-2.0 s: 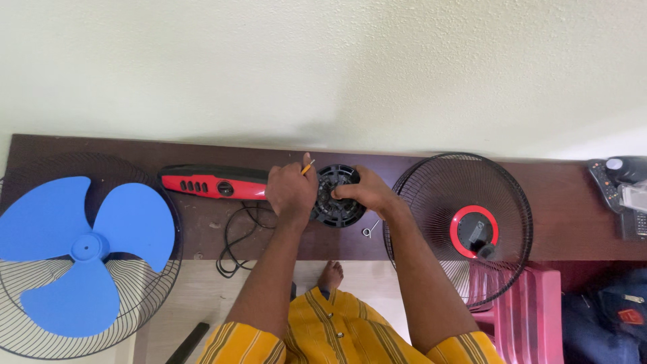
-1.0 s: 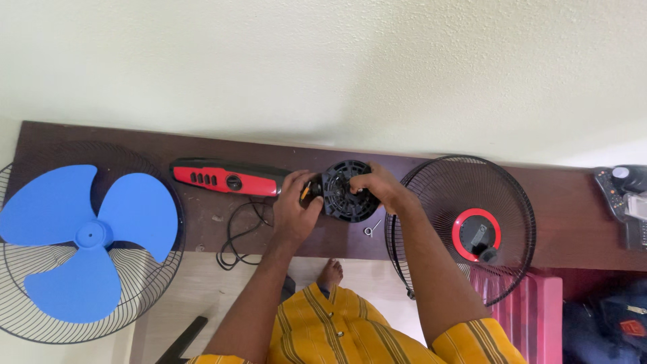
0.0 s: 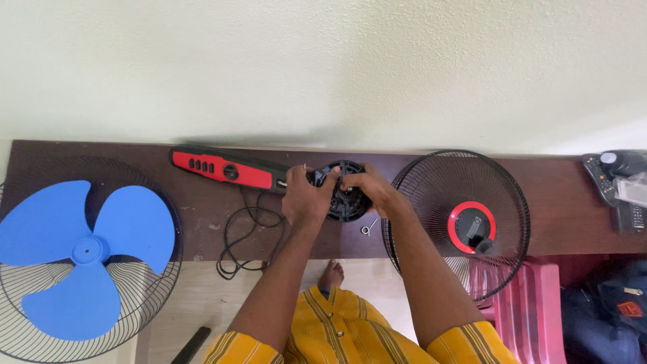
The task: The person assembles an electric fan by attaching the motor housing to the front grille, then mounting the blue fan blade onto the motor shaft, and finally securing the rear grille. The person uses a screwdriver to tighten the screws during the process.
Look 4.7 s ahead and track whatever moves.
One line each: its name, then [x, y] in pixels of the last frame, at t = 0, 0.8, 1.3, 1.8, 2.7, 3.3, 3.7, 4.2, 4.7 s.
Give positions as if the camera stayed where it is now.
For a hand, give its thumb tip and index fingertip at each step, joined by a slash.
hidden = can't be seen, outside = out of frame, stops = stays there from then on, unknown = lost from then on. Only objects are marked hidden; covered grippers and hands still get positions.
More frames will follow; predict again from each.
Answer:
red and black fan body with motor housing: [269, 179] [266, 172] [267, 172] [270, 173] [269, 168] stops
small orange screwdriver: [305, 169] hidden hidden hidden [298, 156] hidden hidden hidden [301, 157]
left hand: [337, 171]/[309, 173] [310, 160]/[301, 171] [311, 160]/[300, 169] [314, 157]/[308, 164] [310, 149]/[304, 165] stops
right hand: [343, 185]/[349, 174] [331, 184]/[338, 178] [333, 185]/[339, 178] [334, 179]/[352, 166] [334, 165]/[358, 155] [343, 157]/[358, 148] [334, 155]/[356, 153] [310, 152]/[350, 152] [319, 162]/[347, 150]

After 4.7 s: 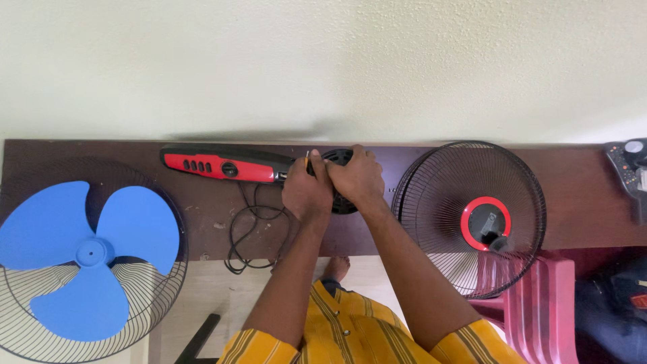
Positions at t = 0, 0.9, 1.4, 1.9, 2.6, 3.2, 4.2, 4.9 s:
small orange screwdriver: [306, 160] [298, 167] [294, 176] [292, 170] [261, 171] [122, 245] hidden hidden
blue three-wing fan blade: [92, 253] [92, 253] [92, 253] [92, 253] [92, 253] [92, 253] [116, 234] [127, 199]
left hand: [316, 152]/[312, 168] [317, 171]/[307, 167] [308, 176]/[307, 172] [299, 171]/[308, 168] [270, 174]/[278, 168] [131, 242]/[143, 233] [90, 293]/[92, 309] [80, 286]/[86, 276]
right hand: [325, 164]/[354, 151] [344, 164]/[374, 157] [354, 165]/[371, 153] [345, 162]/[349, 153] [313, 160]/[315, 151] [199, 212]/[200, 199] [171, 227]/[179, 223] [190, 190]/[201, 173]

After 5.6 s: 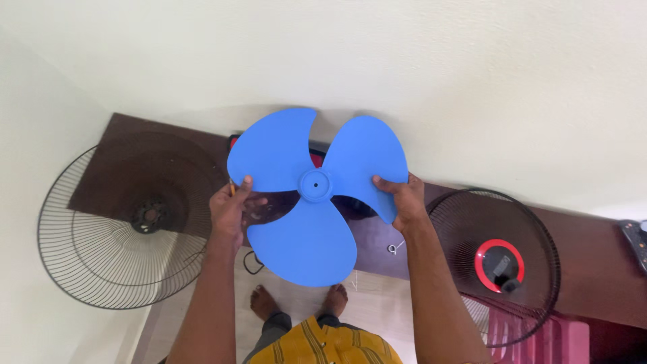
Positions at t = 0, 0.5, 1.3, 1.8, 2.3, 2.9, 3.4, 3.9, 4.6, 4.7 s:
small orange screwdriver: [231, 188] [230, 188] [225, 187] [224, 191] [276, 178] [401, 191] [437, 210] [434, 211] [435, 219] [436, 221]
blue three-wing fan blade: [315, 185] [321, 184] [315, 181] [315, 181] [375, 197] [490, 232] [514, 258] [508, 254] [496, 244] [497, 246]
left hand: [249, 180]/[251, 188] [253, 177]/[254, 178] [245, 177]/[246, 177] [242, 181]/[244, 182] [293, 178]/[296, 180] [425, 198]/[426, 194] [447, 227]/[460, 217] [446, 222]/[454, 218] [443, 233]/[448, 229] [444, 234]/[447, 231]
right hand: [374, 179]/[378, 168] [403, 174]/[394, 170] [398, 163]/[393, 162] [403, 149]/[385, 153] [451, 183]/[445, 182] [571, 266]/[563, 258] [587, 307]/[582, 294] [578, 298]/[572, 288] [555, 288]/[563, 283] [552, 287]/[564, 284]

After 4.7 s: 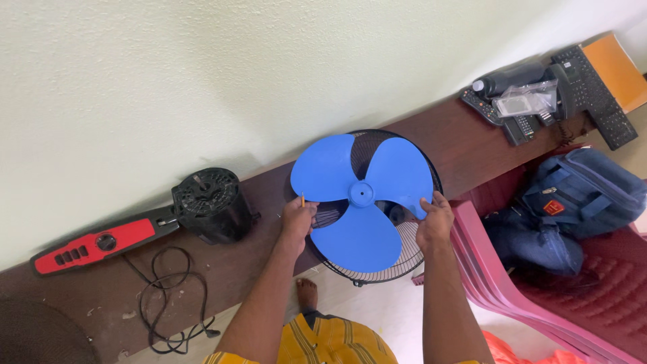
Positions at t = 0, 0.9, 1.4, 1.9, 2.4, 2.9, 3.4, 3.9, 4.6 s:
small orange screwdriver: [303, 200] [211, 196] [175, 205] [175, 207] [175, 210] [175, 212] [189, 210] [179, 209] hidden
blue three-wing fan blade: [362, 193] [337, 194] stops
left hand: [315, 208]/[319, 203] [225, 192]/[222, 189] [186, 199]/[169, 193] [181, 198]/[181, 197] [184, 197]/[175, 199] [187, 200]/[175, 198] [220, 220]/[185, 204] [200, 222]/[179, 205] [203, 224]/[190, 199]
right hand: [423, 199]/[434, 188] [280, 178]/[288, 160] [188, 197]/[215, 176] [200, 216]/[208, 192] [210, 217]/[197, 173] [226, 213]/[199, 181] [229, 203]/[215, 180] [226, 219]/[214, 177] [229, 208]/[218, 178]

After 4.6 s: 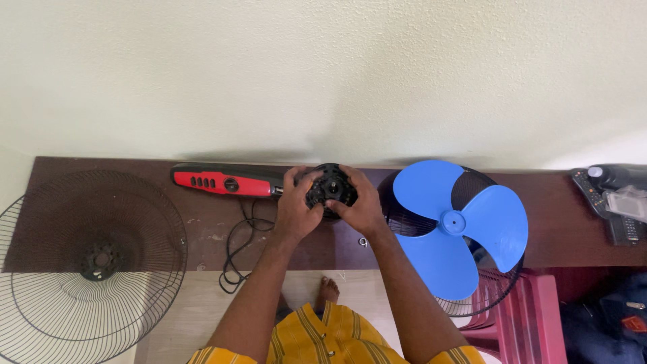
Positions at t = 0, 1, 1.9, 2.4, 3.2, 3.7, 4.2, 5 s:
red and black fan body with motor housing: [269, 186] [266, 188] [267, 187] [269, 188] [271, 188] [270, 187] [266, 189] [243, 204]
small orange screwdriver: hidden [312, 186] [313, 183] [313, 182] [315, 184] [315, 183] [300, 184] [198, 218]
black plastic lock nut: hidden hidden hidden hidden hidden hidden [359, 178] [270, 196]
left hand: [317, 203]/[318, 178] [316, 204]/[320, 180] [317, 204]/[321, 181] [318, 202]/[318, 179] [323, 207]/[321, 179] [326, 204]/[321, 175] [313, 190]/[308, 179] [208, 209]/[214, 214]
right hand: [340, 198]/[344, 168] [339, 203]/[342, 170] [337, 204]/[343, 170] [334, 205]/[339, 167] [337, 202]/[342, 167] [341, 189]/[345, 164] [371, 165]/[355, 167] [257, 187]/[252, 191]

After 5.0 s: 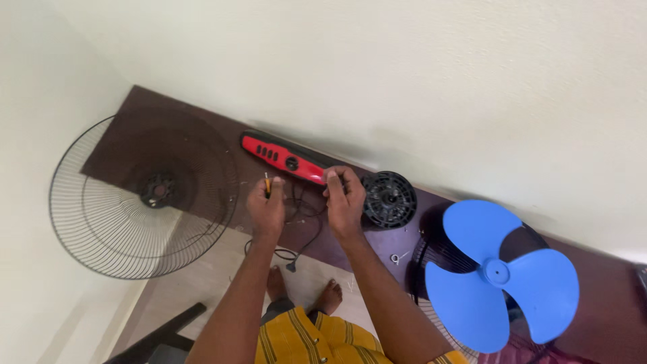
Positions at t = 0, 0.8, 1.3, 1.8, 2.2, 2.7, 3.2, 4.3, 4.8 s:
small orange screwdriver: [267, 185] [119, 272] [104, 273] [148, 230] [252, 185] [316, 182] [321, 185] [407, 192] [402, 197]
black wire rear grille: [158, 190] [195, 198] [195, 190] [255, 167] [371, 170] [418, 184] [430, 180] [463, 206] [444, 202]
left hand: [278, 180]/[281, 186] [133, 261]/[106, 272] [120, 252]/[122, 276] [165, 209]/[165, 211] [268, 166]/[277, 173] [330, 164]/[338, 177] [332, 168]/[343, 176] [413, 171]/[434, 187] [398, 166]/[426, 197]
right hand: [333, 173]/[326, 174] [267, 207]/[272, 206] [290, 194]/[284, 185] [360, 180]/[354, 170] [486, 206]/[480, 195] [529, 204]/[545, 201] [422, 194]/[429, 186] [441, 215]/[456, 216] [427, 211]/[442, 208]

